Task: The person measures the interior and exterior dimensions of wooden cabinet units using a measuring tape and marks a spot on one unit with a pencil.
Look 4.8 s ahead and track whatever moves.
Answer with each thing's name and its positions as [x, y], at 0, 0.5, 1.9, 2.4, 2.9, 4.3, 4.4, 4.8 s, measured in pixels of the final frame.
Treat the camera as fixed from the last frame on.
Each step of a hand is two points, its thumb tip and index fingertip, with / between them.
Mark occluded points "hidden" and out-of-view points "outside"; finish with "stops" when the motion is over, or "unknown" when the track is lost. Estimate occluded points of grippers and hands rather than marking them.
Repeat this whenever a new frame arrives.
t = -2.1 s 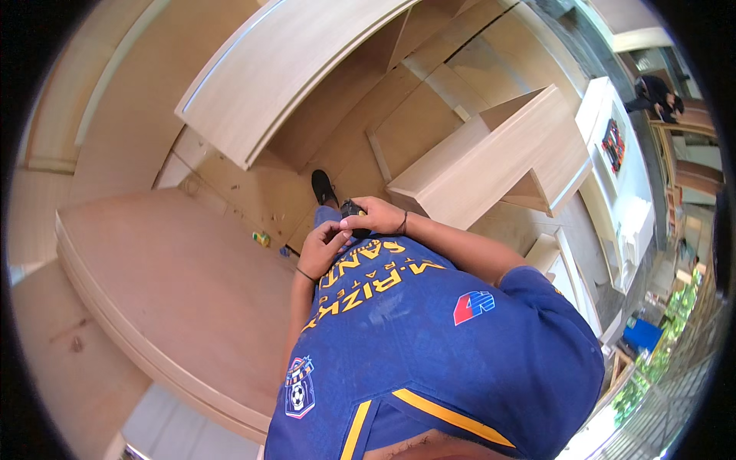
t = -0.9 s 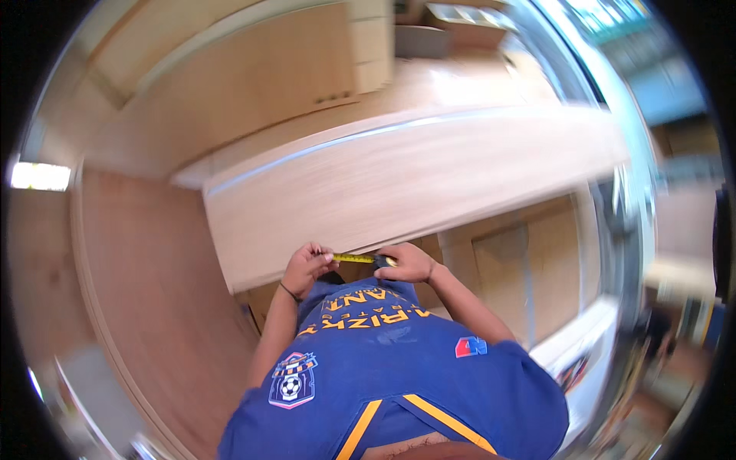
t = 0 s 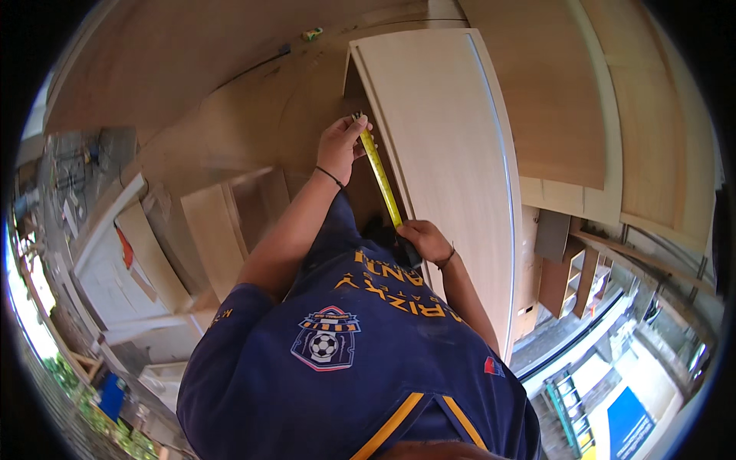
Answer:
black tape measure with yellow blade: [406, 244] [436, 259] [468, 283] [456, 280] [416, 299] [407, 298] stops
left hand: [361, 121]/[364, 124] [393, 191]/[375, 180] [424, 140]/[413, 122] [429, 133]/[414, 116] [399, 220]/[414, 200] [364, 29]/[377, 23] [363, 27]/[374, 21] [368, 21]/[377, 17]
right hand: [400, 227]/[400, 238] [446, 241]/[435, 243] [487, 273]/[477, 269] [466, 267]/[458, 265] [422, 283]/[423, 293] [430, 294]/[429, 300] stops

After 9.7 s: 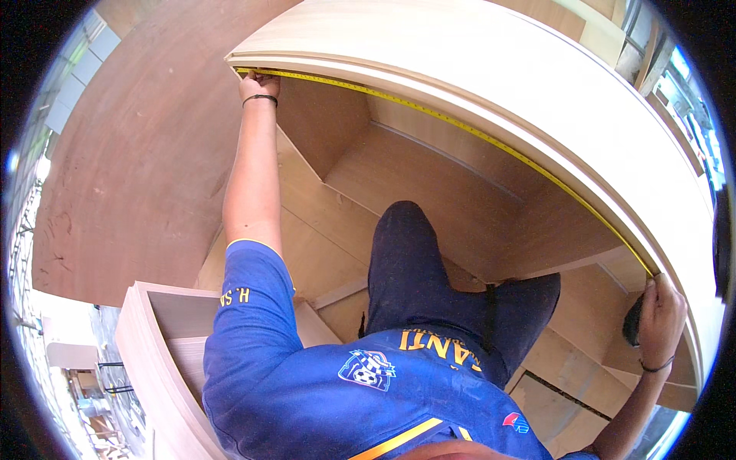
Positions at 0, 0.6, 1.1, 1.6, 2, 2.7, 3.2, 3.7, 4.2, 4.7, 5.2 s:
black tape measure with yellow blade: [634, 322] [628, 318] [591, 287] [582, 274] [584, 275] [581, 272] [583, 275] [583, 272] [583, 274] [585, 275] [601, 294]
left hand: [248, 71]/[253, 59] [257, 68]/[267, 60] [220, 69]/[225, 61] [218, 68]/[222, 61] [220, 65]/[220, 60] [223, 70]/[224, 67] [219, 67]/[221, 63] [213, 62]/[218, 55] [221, 65]/[219, 64] [219, 66]/[224, 59] [222, 68]/[228, 60]
right hand: [656, 280]/[656, 290] [647, 280]/[650, 281] [630, 271]/[629, 281] [627, 266]/[626, 273] [629, 270]/[628, 276] [623, 262]/[623, 266] [627, 267]/[628, 271] [630, 274]/[630, 277] [625, 265]/[626, 272] [626, 269]/[628, 276] [628, 272]/[631, 282]

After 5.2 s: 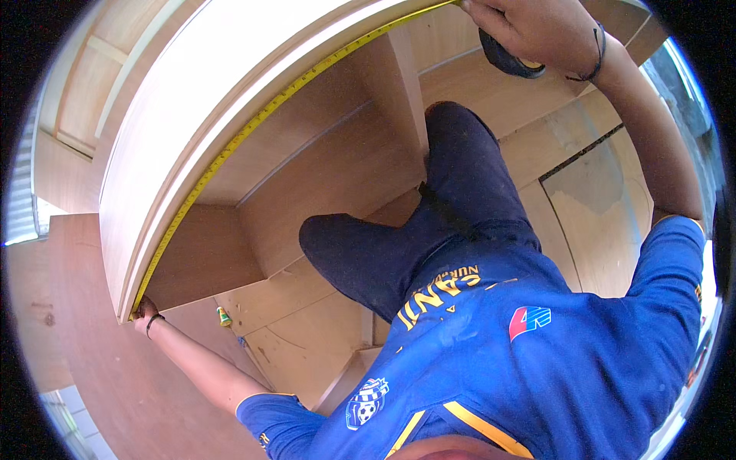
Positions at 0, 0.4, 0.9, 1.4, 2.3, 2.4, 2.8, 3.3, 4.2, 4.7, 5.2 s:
black tape measure with yellow blade: [509, 58] [503, 54] [497, 55] [488, 54] [484, 55] [485, 55] [485, 54] [482, 55] [478, 55] [478, 55] [480, 63]

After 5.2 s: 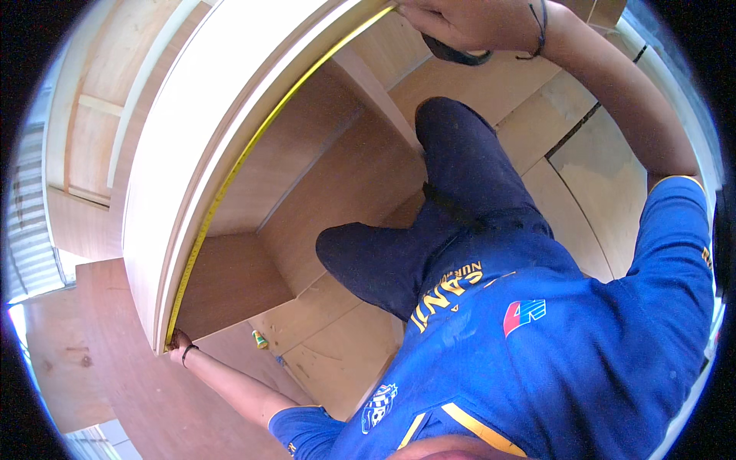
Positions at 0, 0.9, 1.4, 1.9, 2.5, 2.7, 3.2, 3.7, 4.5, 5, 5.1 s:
black tape measure with yellow blade: [455, 52] [493, 87] [499, 209] [396, 231] [380, 234] [389, 235] [397, 234] [392, 227] stops
short pencil: hidden hidden hidden hidden hidden [235, 8] [234, 39] [238, 46] [246, 34] [240, 40] [238, 41]
left hand: [165, 341]/[160, 333] [166, 348]/[165, 342] [250, 302]/[250, 300] [324, 241]/[331, 235] [347, 238]/[355, 233] [352, 242]/[361, 236] [361, 235]/[374, 226] [358, 229]/[369, 225] stops
right hand: [418, 12]/[442, 11] [433, 52]/[454, 46] [475, 206]/[477, 199] outside [240, 31]/[229, 42] [229, 32]/[231, 31] [234, 44]/[233, 48] [242, 44]/[242, 47] [249, 39]/[251, 42] [242, 35]/[245, 40] [241, 36]/[243, 41]

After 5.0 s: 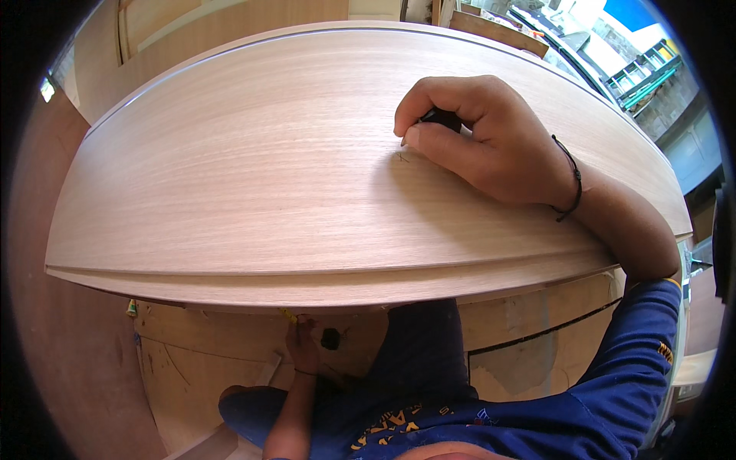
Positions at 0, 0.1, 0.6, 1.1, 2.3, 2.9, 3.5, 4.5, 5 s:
black tape measure with yellow blade: [330, 338] [332, 339] [333, 338] [333, 339] [315, 333] [256, 379] [346, 416] [458, 398] [447, 362]
short pencil: [411, 132] [408, 130] [418, 128] [418, 129] [450, 70] hidden hidden hidden hidden
left hand: [300, 318]/[310, 319] [300, 318]/[311, 319] [301, 318]/[312, 319] [302, 318]/[312, 319] [280, 321]/[293, 318] [168, 344]/[177, 313] [274, 405]/[292, 377] [110, 278]/[117, 264] [82, 261]/[88, 255]
right hand: [421, 135]/[411, 134] [419, 134]/[409, 133] [421, 137]/[414, 140] [422, 135]/[414, 135] [462, 56]/[438, 56] [554, 116]/[489, 128] [341, 423]/[329, 389] [468, 332]/[472, 324] [434, 321]/[453, 324]

